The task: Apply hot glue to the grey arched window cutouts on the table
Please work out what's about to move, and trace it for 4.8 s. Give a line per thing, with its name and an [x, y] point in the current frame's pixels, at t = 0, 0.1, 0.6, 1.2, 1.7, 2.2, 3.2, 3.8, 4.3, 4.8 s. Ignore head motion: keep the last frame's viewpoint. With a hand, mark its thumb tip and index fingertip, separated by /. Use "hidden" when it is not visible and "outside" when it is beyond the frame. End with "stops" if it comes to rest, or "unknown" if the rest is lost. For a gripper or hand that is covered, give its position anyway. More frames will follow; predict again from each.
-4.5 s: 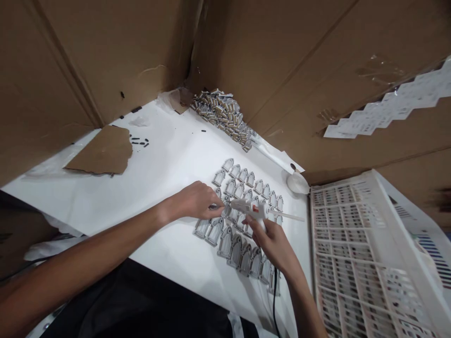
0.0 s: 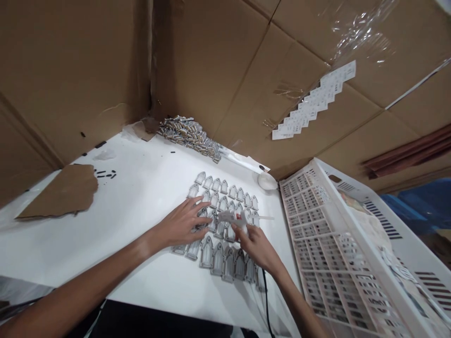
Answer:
white hot glue gun: [234, 218] [234, 218] [230, 211] [236, 226] [235, 227] [234, 227] [241, 226] [240, 223] [241, 217] [246, 232]
left hand: [206, 229]/[212, 222] [206, 229]/[212, 222] [205, 228]/[212, 223] [206, 228]/[212, 221] [206, 228]/[212, 222] [205, 227]/[212, 222] [215, 237]/[220, 230] stops
right hand: [233, 223]/[239, 241] [233, 221]/[238, 238] [230, 216]/[243, 229] [236, 233]/[243, 251] [234, 233]/[241, 253] [232, 232]/[238, 249] [242, 232]/[243, 247] [241, 229]/[246, 245] [241, 223]/[259, 236] [246, 239]/[245, 254]

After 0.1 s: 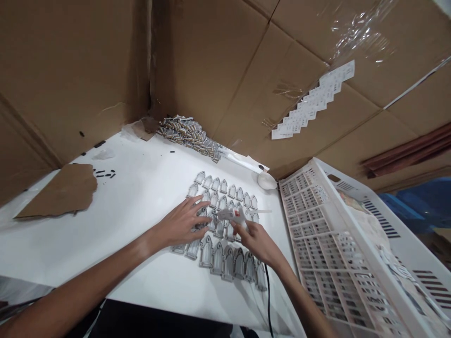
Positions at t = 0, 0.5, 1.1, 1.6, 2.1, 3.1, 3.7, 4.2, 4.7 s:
white hot glue gun: [234, 217] [230, 210] [236, 226] [235, 226] [233, 226] [241, 226] [240, 222] [240, 217] [246, 232]
left hand: [206, 228]/[212, 221] [205, 227]/[212, 222] [206, 227]/[212, 221] [206, 227]/[212, 221] [205, 226]/[212, 221] [215, 236]/[220, 229] stops
right hand: [233, 221]/[237, 237] [230, 215]/[243, 228] [235, 232]/[243, 250] [234, 232]/[241, 252] [232, 231]/[238, 248] [242, 232]/[243, 246] [241, 228]/[245, 244] [241, 222]/[259, 235] [246, 238]/[245, 253]

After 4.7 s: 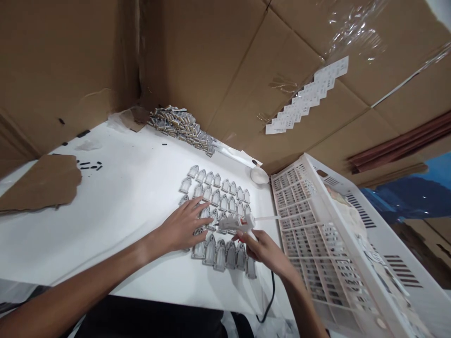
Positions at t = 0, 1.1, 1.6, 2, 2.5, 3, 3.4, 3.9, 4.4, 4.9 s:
white hot glue gun: [237, 224] [235, 225] [231, 223] [251, 220] [266, 233] [262, 228] [246, 221] [245, 220] [242, 215] [256, 222]
left hand: [206, 231]/[213, 221] [205, 231]/[212, 222] [206, 230]/[212, 221] [203, 216]/[207, 216] [181, 171]/[173, 180] [224, 215]/[221, 211] [222, 236]/[226, 227] stops
right hand: [238, 230]/[236, 245] [234, 230]/[240, 245] [228, 231]/[244, 244] [249, 230]/[260, 249] [266, 241]/[268, 260] [261, 237]/[267, 256] [247, 229]/[253, 246] [246, 226]/[251, 243] [243, 220]/[248, 228] [256, 229]/[263, 246]

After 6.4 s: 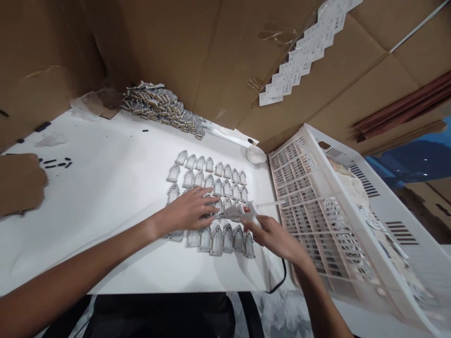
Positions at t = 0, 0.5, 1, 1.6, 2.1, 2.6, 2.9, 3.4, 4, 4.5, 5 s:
white hot glue gun: [241, 212] [237, 215] [257, 213] [251, 205] [249, 204] [249, 205] [250, 204] [248, 203] [251, 201] [260, 215] [253, 215]
left hand: [213, 219]/[219, 213] [213, 218]/[218, 213] [214, 216]/[216, 213] [227, 218]/[229, 211] [226, 218]/[230, 211] [226, 218]/[229, 212] [225, 218]/[228, 212] [225, 218]/[228, 213] [225, 218]/[228, 213] stops
right hand: [241, 218]/[248, 234] [236, 220]/[251, 230] [256, 222]/[268, 236] [252, 209]/[248, 222] [251, 209]/[250, 223] [250, 209]/[250, 224] [250, 209]/[251, 225] [248, 208]/[254, 221] [251, 207]/[261, 220] [258, 222]/[260, 235] [253, 220]/[254, 233]

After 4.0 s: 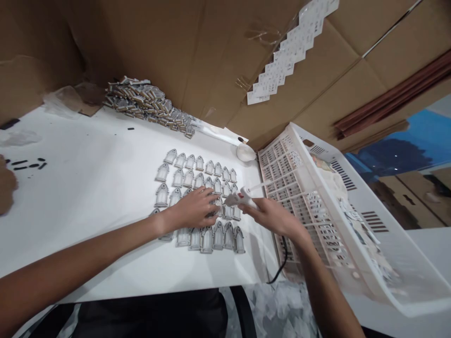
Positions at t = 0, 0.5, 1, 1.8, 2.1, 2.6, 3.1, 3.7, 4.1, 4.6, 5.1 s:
white hot glue gun: [240, 198] [249, 211] [242, 211] [239, 211] [236, 210] [257, 209] [248, 207] [247, 206] [243, 200] [268, 210] [255, 215]
left hand: [216, 216]/[218, 211] [215, 213]/[217, 209] [215, 213]/[218, 208] [215, 213]/[218, 209] [214, 214]/[217, 209] [216, 212]/[215, 210] [223, 221]/[229, 211] [225, 223]/[228, 213] [225, 223]/[229, 213] [225, 219]/[227, 213] [224, 215]/[227, 212]
right hand: [239, 204]/[249, 216] [247, 218]/[249, 231] [242, 217]/[243, 229] [239, 216]/[245, 229] [234, 217]/[247, 226] [254, 217]/[261, 230] [250, 214]/[254, 230] [247, 212]/[247, 224] [246, 207]/[249, 213] [267, 217]/[276, 233] [255, 220]/[257, 233]

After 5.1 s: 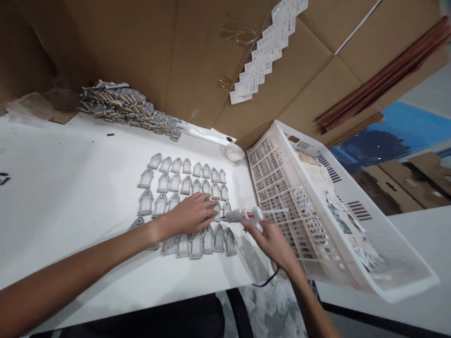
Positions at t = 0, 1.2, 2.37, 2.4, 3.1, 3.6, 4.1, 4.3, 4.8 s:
white hot glue gun: [245, 216] [240, 215] [251, 209] [251, 210] [251, 209] [247, 204] [259, 208] [260, 215] [252, 215]
left hand: [214, 219]/[217, 215] [213, 219]/[218, 215] [228, 229]/[232, 215] [229, 229]/[232, 215] [228, 224]/[230, 218] [226, 223]/[230, 217] [225, 222]/[229, 216] [225, 220]/[228, 216] [224, 218]/[228, 216]
right hand: [244, 222]/[248, 235] [238, 221]/[248, 230] [249, 216]/[249, 220] [249, 216]/[249, 220] [248, 214]/[254, 227] [246, 212]/[255, 219] [257, 215]/[275, 230] [258, 222]/[270, 238] [251, 222]/[260, 237]

